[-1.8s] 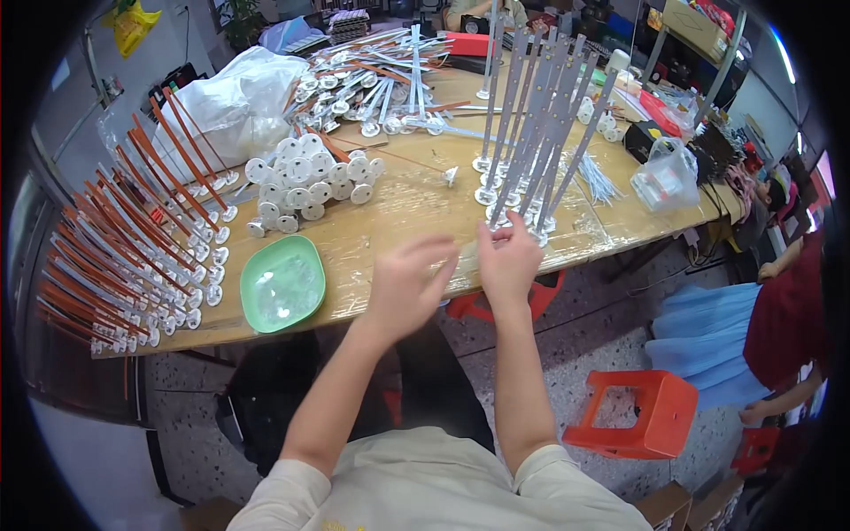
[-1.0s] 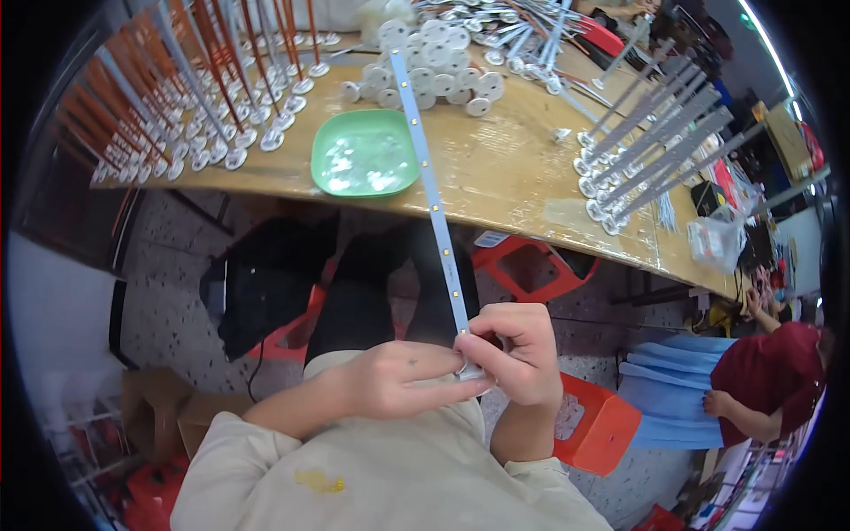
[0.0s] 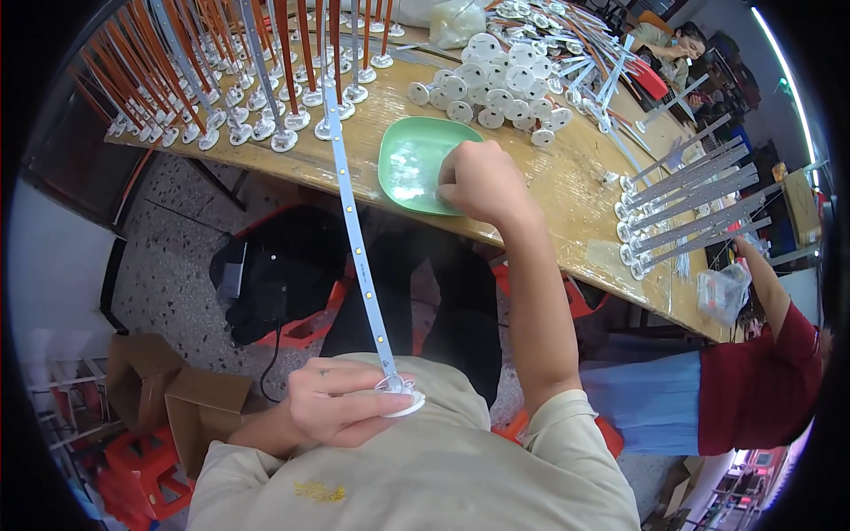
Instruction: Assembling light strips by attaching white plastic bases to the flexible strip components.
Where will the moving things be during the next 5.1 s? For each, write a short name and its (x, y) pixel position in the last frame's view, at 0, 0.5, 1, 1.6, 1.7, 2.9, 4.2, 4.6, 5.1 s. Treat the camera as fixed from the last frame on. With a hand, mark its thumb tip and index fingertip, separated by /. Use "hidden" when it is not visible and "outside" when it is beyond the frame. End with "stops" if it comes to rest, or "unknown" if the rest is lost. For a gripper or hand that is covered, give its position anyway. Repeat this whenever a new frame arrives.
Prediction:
LED strip with round white base: (357, 246) (365, 242) (358, 253) (385, 264) (388, 265) (420, 257) (473, 319) (450, 312) (467, 276)
small clear plastic tab: hidden hidden (457, 185) hidden hidden hidden (524, 380) (513, 376) (504, 398)
left hand: (404, 408)/(410, 396) (406, 398)/(416, 384) (401, 393)/(408, 378) (400, 387)/(412, 376) (403, 389)/(415, 378) (422, 398)/(430, 391) (493, 380)/(518, 353) (483, 371)/(506, 365) (486, 396)/(505, 371)
right hand: (451, 188)/(453, 186) (456, 182)/(442, 163) (458, 182)/(455, 173) (556, 202)/(555, 199) (554, 203)/(553, 200) (546, 277)/(546, 270) (526, 385)/(546, 379) (510, 393)/(534, 377) (501, 404)/(523, 388)

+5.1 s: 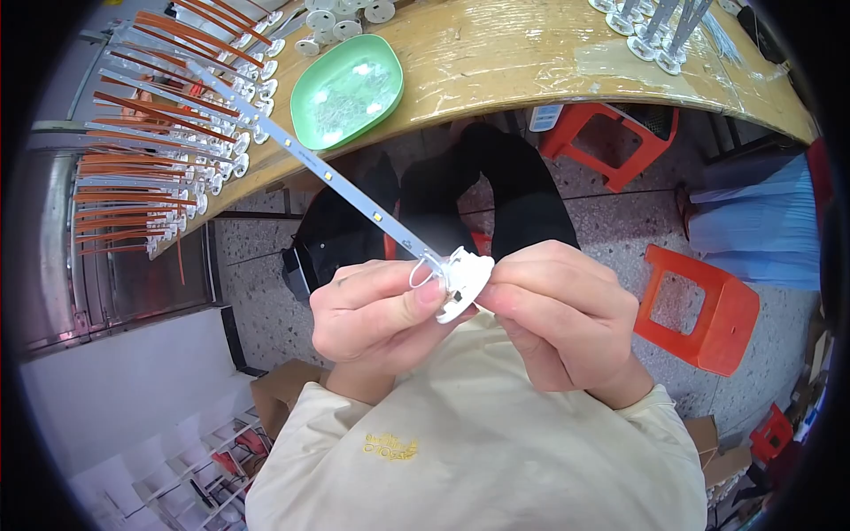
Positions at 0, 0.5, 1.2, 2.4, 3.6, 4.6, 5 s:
LED strip with round white base: (339, 183) (330, 138) outside hidden hidden hidden hidden
LED strip with round white base: outside outside outside outside (387, 109) (406, 182) (359, 215)
left hand: (478, 306)/(445, 271) (457, 280)/(420, 249) outside (458, 158)/(464, 150) (518, 325)/(535, 318) (499, 370)/(497, 364) (500, 376)/(506, 381)
right hand: (496, 313)/(490, 287) (536, 217)/(521, 195) (543, 16)/(541, 22) (635, 29)/(654, 33) (488, 234)/(488, 237) (370, 109)/(373, 97) (376, 70)/(383, 67)

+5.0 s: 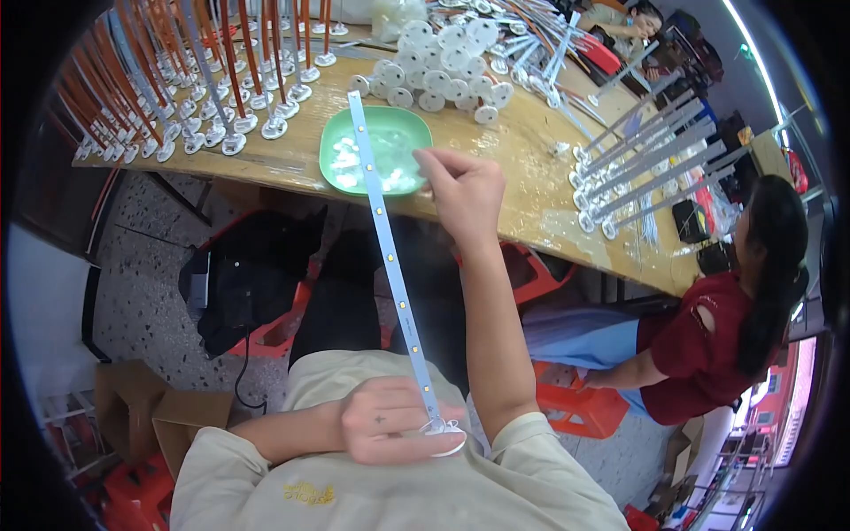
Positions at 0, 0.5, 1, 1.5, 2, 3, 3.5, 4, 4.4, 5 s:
LED strip with round white base: (393, 272) (395, 294) (281, 288) (317, 326) (366, 314) (373, 325) (368, 316) (372, 285) (353, 275) (354, 197)
small clear plastic tab: hidden hidden (418, 301) (412, 372) (416, 366) (406, 366) (396, 362) hidden hidden hidden
left hand: (445, 430)/(460, 431) (444, 421)/(465, 417) (390, 401)/(402, 385) (403, 402)/(384, 341) (397, 380)/(398, 334) (379, 385)/(376, 320) (390, 396)/(388, 326) (356, 372)/(379, 337) (369, 389)/(381, 343) (428, 371)/(437, 347)
right hand: (420, 156)/(422, 154) (412, 156)/(410, 143) (429, 298)/(428, 291) (418, 381)/(419, 367) (420, 370)/(426, 360) (408, 365)/(423, 361) (408, 373)/(417, 358) (388, 388)/(405, 370) (390, 377)/(403, 363) (527, 194)/(529, 197)

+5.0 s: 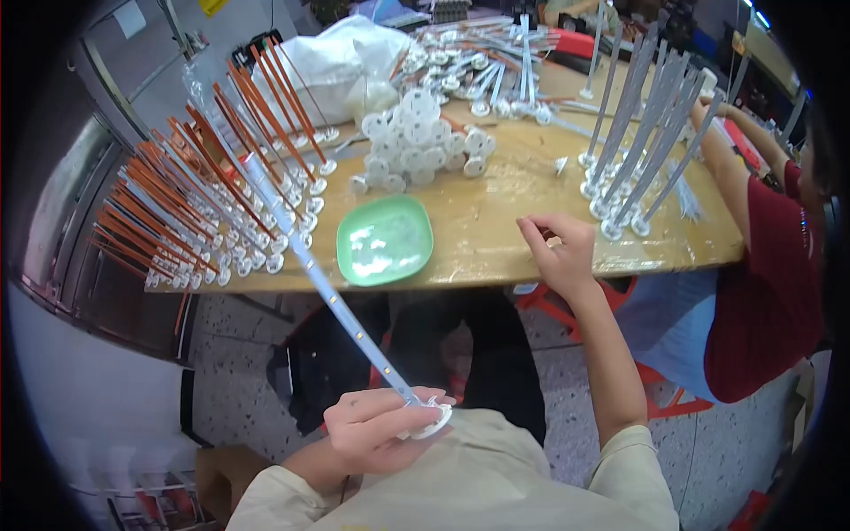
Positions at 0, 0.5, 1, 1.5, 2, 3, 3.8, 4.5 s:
LED strip with round white base: (335, 303) (506, 114) (442, 106) (480, 126) stops
LED strip with round white base: (681, 162) (681, 162) (681, 162) (681, 162) (671, 154) (553, 341) (406, 346) (407, 346)
left hand: (443, 423)/(433, 404) (535, 174)/(533, 161) (494, 125)/(486, 120) (534, 214)/(530, 201) (514, 223)/(523, 241) (534, 477)/(557, 467) (445, 388)/(455, 378) (452, 391)/(464, 378)
right hand: (522, 229)/(527, 230) (531, 211)/(533, 212) (529, 208)/(531, 212) (531, 207)/(533, 208) (638, 202)/(648, 199) (599, 398)/(609, 367) (399, 216)/(391, 209) (386, 236)/(376, 230)

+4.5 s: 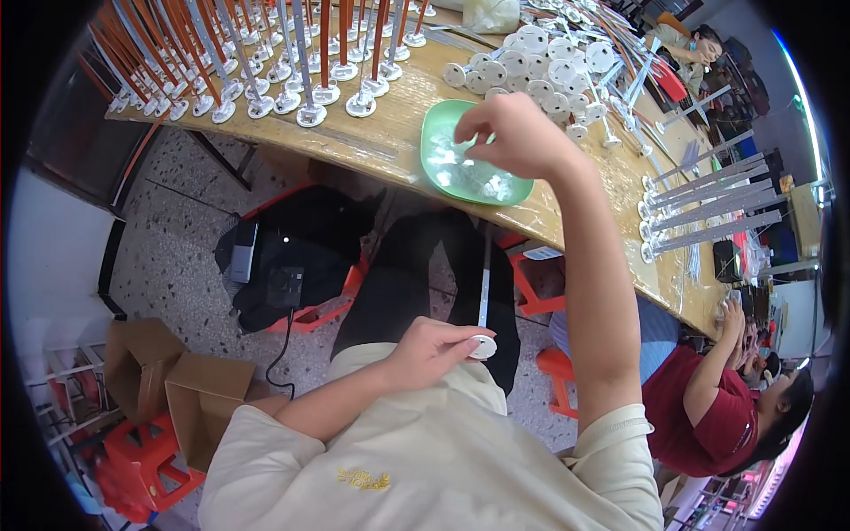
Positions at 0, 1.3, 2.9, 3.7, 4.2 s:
LED strip with round white base: (485, 289) (474, 293) (539, 293) (542, 302) (537, 299)
small clear plastic tab: hidden hidden (531, 195) (498, 324) (503, 323)
left hand: (476, 344)/(490, 333) (472, 335)/(477, 320) (486, 329)/(484, 289) (492, 322)/(483, 284) (492, 323)/(484, 287)
right hand: (473, 149)/(463, 136) (485, 156)/(487, 156) (542, 217)/(542, 212) (502, 329)/(506, 322) (506, 330)/(509, 328)

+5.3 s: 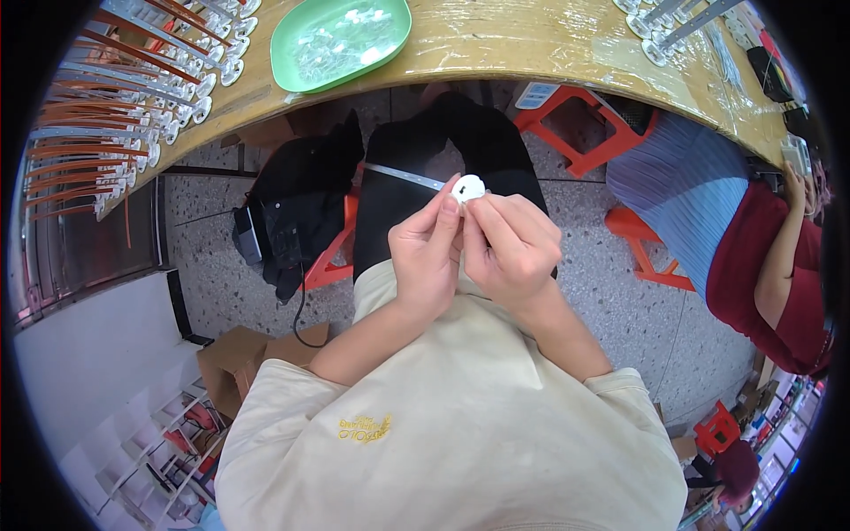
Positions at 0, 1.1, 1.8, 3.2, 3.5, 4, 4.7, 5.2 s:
LED strip with round white base: (422, 181) (457, 180) (537, 192) outside outside outside hidden hidden
LED strip with round white base: hidden hidden (727, 5) (727, 5) (727, 5) (727, 5) (641, 106) (482, 89)
left hand: (446, 202)/(455, 175) (448, 208)/(462, 186) (513, 264)/(533, 238) (244, 66)/(253, 90) (247, 66)/(257, 89) (237, 62)/(248, 80) (552, 306)/(599, 295) (501, 333)/(533, 323)
right hand: (472, 210)/(474, 203) (485, 220)/(490, 202) (527, 282)/(528, 244) outside outside outside (587, 229)/(590, 234) (492, 261)/(497, 255)

